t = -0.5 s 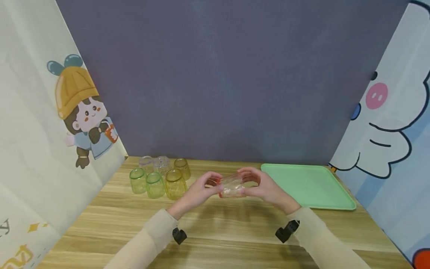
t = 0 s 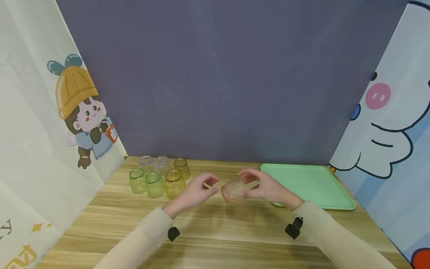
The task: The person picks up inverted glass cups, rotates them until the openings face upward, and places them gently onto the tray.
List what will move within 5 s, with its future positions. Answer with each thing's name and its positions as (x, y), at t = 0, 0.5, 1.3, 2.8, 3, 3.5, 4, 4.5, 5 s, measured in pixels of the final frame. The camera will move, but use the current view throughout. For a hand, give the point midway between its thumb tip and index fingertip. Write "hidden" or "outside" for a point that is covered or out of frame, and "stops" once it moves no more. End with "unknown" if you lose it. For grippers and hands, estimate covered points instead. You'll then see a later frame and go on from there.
pink glass cup: (234, 190) (246, 190) (268, 189) (288, 174) (290, 181) (301, 171) (313, 175) (319, 176) (320, 179)
left hand: (220, 187) (215, 185) (196, 176) (183, 174) (178, 178) (177, 178) (174, 179) stops
right hand: (242, 185) (250, 186) (268, 186) (288, 171) (291, 176) (303, 166) (316, 170) (323, 170) (323, 173)

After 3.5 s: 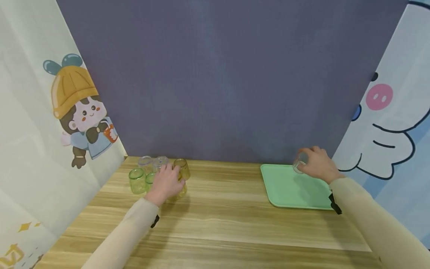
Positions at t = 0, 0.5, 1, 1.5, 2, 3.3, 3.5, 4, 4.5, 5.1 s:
pink glass cup: (302, 163) (312, 166) (318, 167) (318, 170) (316, 175) (313, 170) (315, 163) stops
large yellow glass cup: (179, 190) (179, 190) (179, 190) (179, 190) (179, 190) (180, 188) (180, 187) (184, 185) (187, 184) (192, 179)
left hand: (182, 174) (179, 175) (178, 175) (177, 175) (178, 175) (182, 173) (181, 172) (185, 170) (187, 169) (190, 165)
right hand: (302, 159) (314, 162) (321, 162) (321, 165) (316, 171) (310, 169) (305, 171) (289, 170) (280, 172) (271, 171)

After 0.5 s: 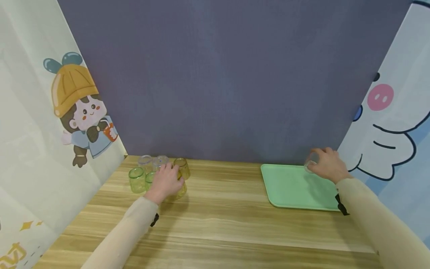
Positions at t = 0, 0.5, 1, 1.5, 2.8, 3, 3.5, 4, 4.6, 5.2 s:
pink glass cup: (312, 162) (318, 163) (318, 165) (316, 171) (313, 165) (315, 159) stops
large yellow glass cup: (179, 189) (179, 189) (179, 189) (179, 189) (182, 185) (182, 185) (186, 182) (189, 181) (194, 177) (200, 174)
left hand: (181, 173) (179, 173) (179, 173) (180, 173) (183, 171) (183, 170) (186, 168) (188, 167) (191, 163) (195, 163)
right hand: (314, 158) (320, 158) (320, 161) (316, 168) (309, 165) (304, 167) (289, 166) (280, 169) (272, 168) (267, 167)

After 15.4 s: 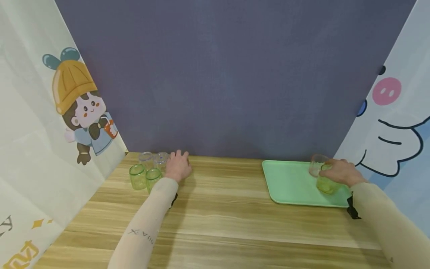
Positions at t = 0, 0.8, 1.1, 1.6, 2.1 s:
large yellow glass cup: (329, 179) (328, 163) (329, 163) (326, 152) (325, 153)
left hand: (189, 159) (193, 154) (193, 155) (196, 150) (197, 150)
right hand: (327, 168) (324, 153) (326, 153) (317, 142) (307, 143)

